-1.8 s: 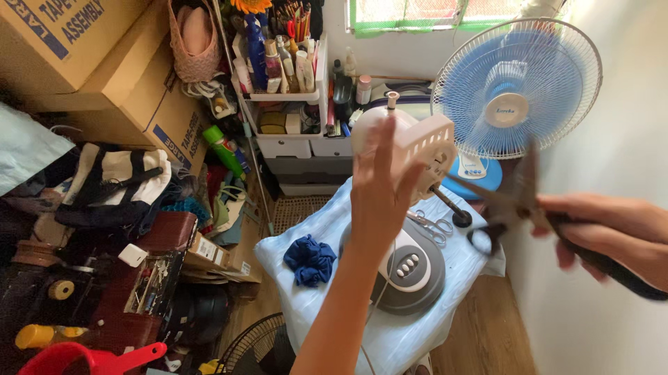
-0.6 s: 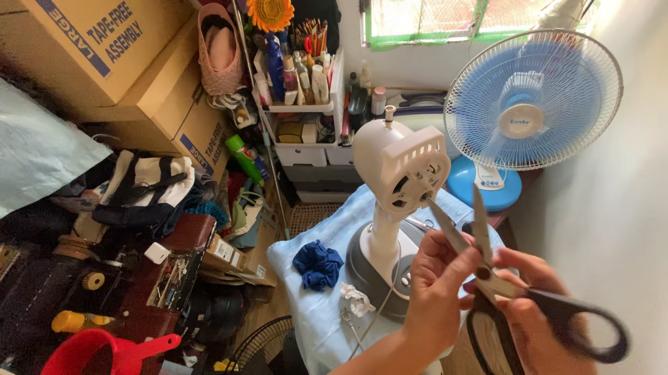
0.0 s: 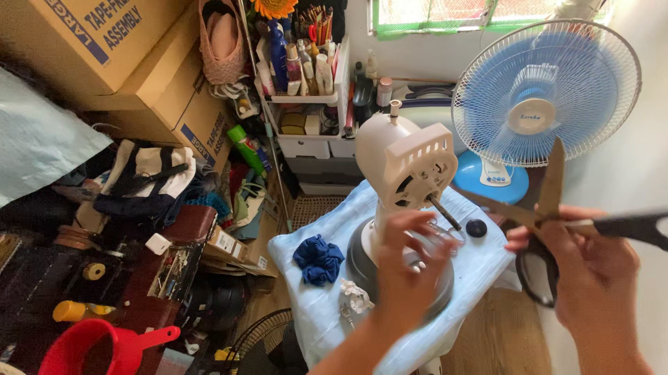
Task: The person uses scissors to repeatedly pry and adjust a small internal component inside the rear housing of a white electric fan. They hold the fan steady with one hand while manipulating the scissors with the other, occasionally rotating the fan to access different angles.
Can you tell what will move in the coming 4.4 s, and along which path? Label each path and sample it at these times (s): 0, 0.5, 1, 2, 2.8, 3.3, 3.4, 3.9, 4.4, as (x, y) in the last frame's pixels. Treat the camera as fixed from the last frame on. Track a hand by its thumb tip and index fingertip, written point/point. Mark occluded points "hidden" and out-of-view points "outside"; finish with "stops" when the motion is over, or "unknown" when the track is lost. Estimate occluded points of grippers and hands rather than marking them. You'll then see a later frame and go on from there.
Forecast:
large black-handled scissors: (543, 221) (502, 224) (500, 224) (471, 225) (464, 224) (467, 204) (472, 211) (464, 230) (472, 232)
white fan with grey base, no blades: (388, 208) (397, 214) (397, 208) (383, 183) (383, 183) (381, 211) (380, 212) (375, 211) (384, 218)
left hand: (450, 244)/(432, 217) (405, 174)/(404, 143) (408, 172)/(407, 143) (453, 283)/(442, 240) (447, 277)/(413, 199) (410, 152)/(401, 135) (411, 152)/(403, 134) (413, 158)/(404, 140) (412, 162)/(395, 122)
right hand: (550, 230)/(545, 214) (503, 230)/(504, 215) (493, 226)/(497, 213) (488, 225)/(482, 235) (475, 233)/(467, 202) (464, 224)/(476, 221) (466, 221)/(470, 222) (472, 221)/(450, 229) (493, 219)/(476, 228)

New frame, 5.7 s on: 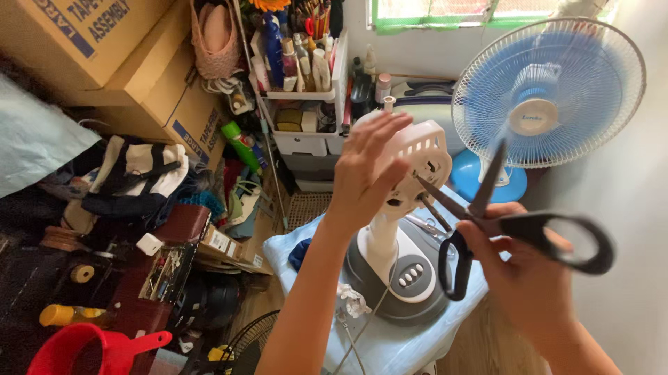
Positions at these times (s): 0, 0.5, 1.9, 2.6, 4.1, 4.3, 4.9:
large black-handled scissors: (475, 219) (474, 244) (458, 210) (463, 237) (471, 198) (492, 186) (494, 185)
white fan with grey base, no blades: (384, 224) (384, 219) (385, 218) (387, 225) (394, 239) (391, 232) (384, 230)
left hand: (414, 165)/(410, 125) (395, 158)/(408, 142) (397, 146)/(390, 117) (401, 159)/(409, 131) (405, 176)/(380, 130) (393, 161)/(394, 133) (394, 164)/(397, 137)
right hand: (464, 229)/(474, 220) (487, 236)/(468, 233) (464, 233)/(466, 220) (480, 234)/(460, 239) (468, 217)/(477, 212) (488, 203)/(489, 195) (490, 195)/(479, 197)

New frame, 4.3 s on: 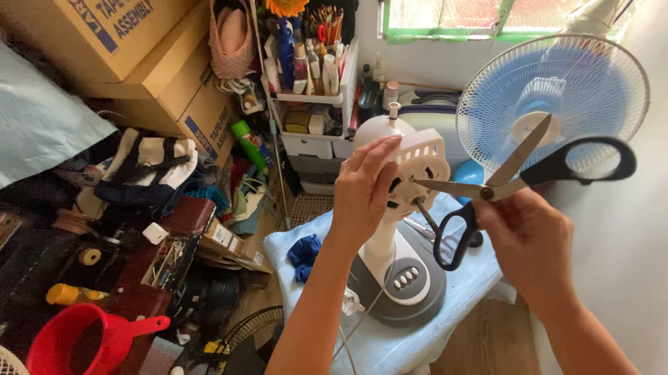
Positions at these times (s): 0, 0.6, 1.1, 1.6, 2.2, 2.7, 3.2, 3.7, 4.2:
large black-handled scissors: (487, 193) (490, 191) (444, 247) (428, 227) (455, 208) (463, 204) (455, 228) (485, 196) (494, 160)
white fan with grey base, no blades: (385, 227) (380, 225) (370, 232) (376, 227) (358, 239) (358, 239) (361, 227) (362, 229) (367, 230)
left hand: (393, 162)/(396, 136) (394, 165)/(397, 139) (396, 170)/(398, 144) (398, 183)/(398, 144) (438, 186)/(415, 153) (477, 153)/(454, 123) (424, 141)/(427, 125) (407, 148)/(416, 137) (410, 147)/(420, 133)
right hand: (483, 208)/(485, 202) (485, 200)/(475, 202) (433, 247)/(428, 250) (445, 243)/(430, 245) (483, 296)/(441, 262) (511, 236)/(460, 215) (475, 243)/(455, 223) (492, 194)/(485, 199) (499, 150)/(495, 157)

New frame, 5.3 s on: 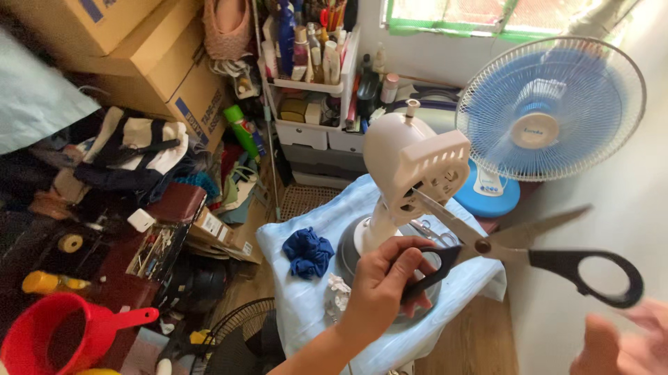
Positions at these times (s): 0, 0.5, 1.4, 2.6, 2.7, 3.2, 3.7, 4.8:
large black-handled scissors: (483, 247) (510, 231) (478, 246) (465, 250) (469, 248) (468, 240) (475, 224) (472, 242)
white fan with grey base, no blades: (386, 217) (386, 217) (398, 228) (396, 225) (395, 227) (414, 223) stops
left hand: (415, 254)/(430, 251) (442, 229)/(469, 223) (419, 190)/(409, 139) (422, 194)/(413, 143) (424, 201)/(408, 141) (476, 279)/(487, 274) (464, 253)/(424, 177) (457, 246)/(442, 180)
right hand: (546, 297)/(547, 275) (550, 245)/(528, 218) (480, 248)/(486, 255) (485, 251)/(467, 257) (492, 248)/(476, 252) (492, 239)/(476, 228) (465, 233)/(468, 223) (481, 240)/(465, 236)

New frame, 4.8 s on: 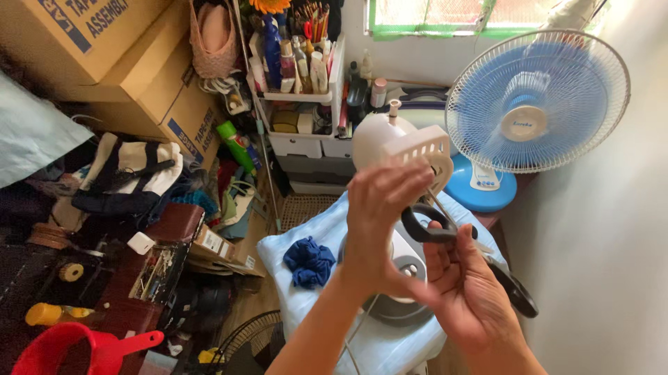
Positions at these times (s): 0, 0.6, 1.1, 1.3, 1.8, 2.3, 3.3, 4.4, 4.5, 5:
large black-handled scissors: (461, 234) (452, 207) (451, 213) (446, 218) (460, 220) (446, 228) (474, 162) (459, 228) (462, 224) (457, 183)
white fan with grey base, no blades: (397, 229) (397, 229) (369, 228) (375, 227) (379, 233) (396, 197) (377, 230) (397, 239) stops
left hand: (440, 238)/(421, 174) (454, 196)/(415, 153) (399, 144)/(400, 117) (396, 147)/(403, 125) (405, 157)/(408, 126) (459, 237)/(440, 207) (393, 156)/(396, 131) (424, 206)/(398, 166) (427, 202)/(401, 165) (426, 153)/(402, 138)
right hand: (470, 231)/(454, 229) (456, 224)/(466, 211) (448, 215)/(459, 216) (451, 205)/(444, 210) (483, 220)/(466, 223) (459, 235)/(447, 231) (463, 182)/(472, 179) (436, 280)/(441, 262) (452, 273)/(466, 239) (476, 201)/(476, 176)

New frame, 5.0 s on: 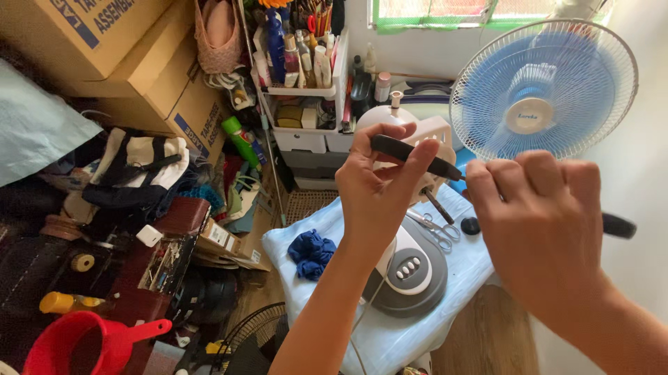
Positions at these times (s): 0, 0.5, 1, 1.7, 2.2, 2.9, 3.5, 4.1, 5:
large black-handled scissors: (459, 175) (465, 204) (446, 223) (462, 224) (487, 171) (549, 162) (554, 259) (474, 250) (471, 237)
white fan with grey base, no blades: (399, 229) (379, 228) (382, 237) (372, 243) (370, 247) (368, 245) (411, 224) (451, 207) (426, 226)
left hand: (429, 146)/(406, 132) (401, 142)/(404, 115) (404, 147)/(407, 122) (405, 150)/(408, 125) (404, 151)/(409, 126) (404, 151)/(407, 126) (421, 177)/(406, 130) (429, 179)/(426, 172) (409, 182)/(433, 161)
right hand: (478, 193)/(478, 168) (463, 215)/(477, 211) (459, 212)/(450, 214) (460, 231)/(458, 195) (475, 173)/(488, 171) (550, 179)/(545, 155) (553, 263)/(559, 254) (475, 255)/(471, 255) (463, 244)/(483, 241)

